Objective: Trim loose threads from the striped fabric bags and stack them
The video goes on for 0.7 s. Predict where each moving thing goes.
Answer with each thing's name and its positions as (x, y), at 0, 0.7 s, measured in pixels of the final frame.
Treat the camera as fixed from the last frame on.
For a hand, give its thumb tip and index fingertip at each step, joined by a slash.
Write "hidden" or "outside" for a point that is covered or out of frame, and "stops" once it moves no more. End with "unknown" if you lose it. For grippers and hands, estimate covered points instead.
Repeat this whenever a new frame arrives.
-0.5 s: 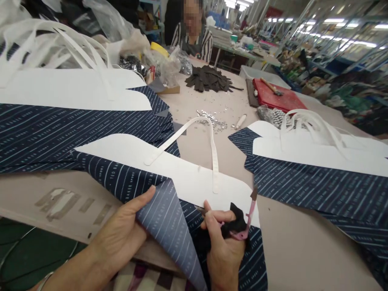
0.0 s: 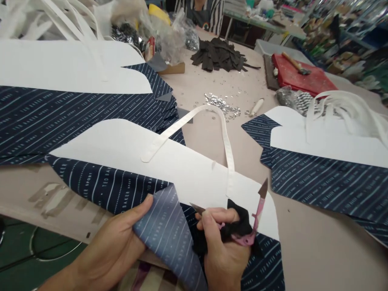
right hand: (207, 210)/(206, 224) (198, 212)/(198, 225)

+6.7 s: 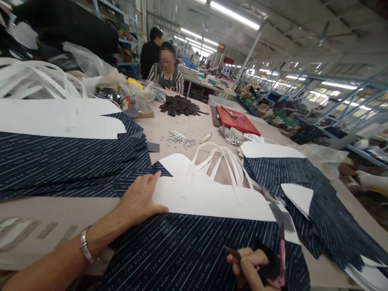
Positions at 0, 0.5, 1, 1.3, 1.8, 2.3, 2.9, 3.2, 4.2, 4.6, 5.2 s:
navy striped bag panel with white top and handle: (206, 230) (178, 234) (145, 228) (150, 215) (155, 215) (153, 215) (153, 213) (155, 215) (152, 213) (107, 172) (56, 127)
pink thread snips with black cloth: hidden (273, 262) (202, 222) (199, 222) (200, 221) (200, 221) (194, 220) (202, 220) (199, 221) (208, 223) (219, 224)
left hand: (165, 206)/(160, 174) (136, 184)/(140, 174) (85, 222)/(88, 209) (137, 217)/(132, 201) (142, 208)/(147, 206) (142, 214)/(146, 206) (141, 211)/(143, 207) (138, 211)/(141, 206) (138, 211)/(144, 209) unknown

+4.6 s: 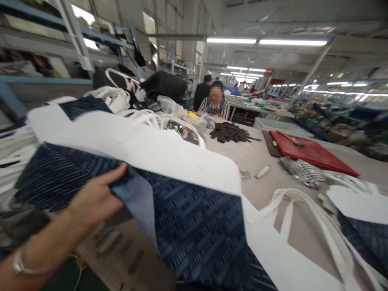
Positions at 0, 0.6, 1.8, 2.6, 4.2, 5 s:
navy striped bag panel with white top and handle: (187, 202) (166, 158) stops
navy striped bag panel with white top and handle: (279, 263) (279, 263) (194, 287) (200, 285) outside (239, 272)

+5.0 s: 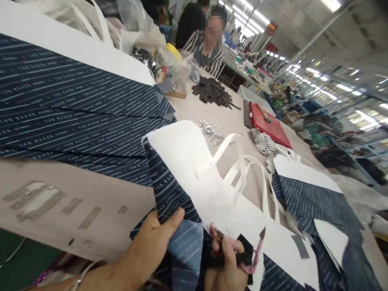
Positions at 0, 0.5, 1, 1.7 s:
navy striped bag panel with white top and handle: (197, 210) (174, 222) (167, 217) (167, 220)
pink thread snips with black cloth: (246, 255) (230, 260) (226, 256) (220, 255)
left hand: (188, 214)/(186, 213) (161, 215)/(163, 217) (159, 222)/(153, 205) (160, 222)/(154, 205)
right hand: (224, 236)/(223, 247) (202, 238)/(203, 250) (199, 236)/(198, 249) (195, 236)/(193, 246)

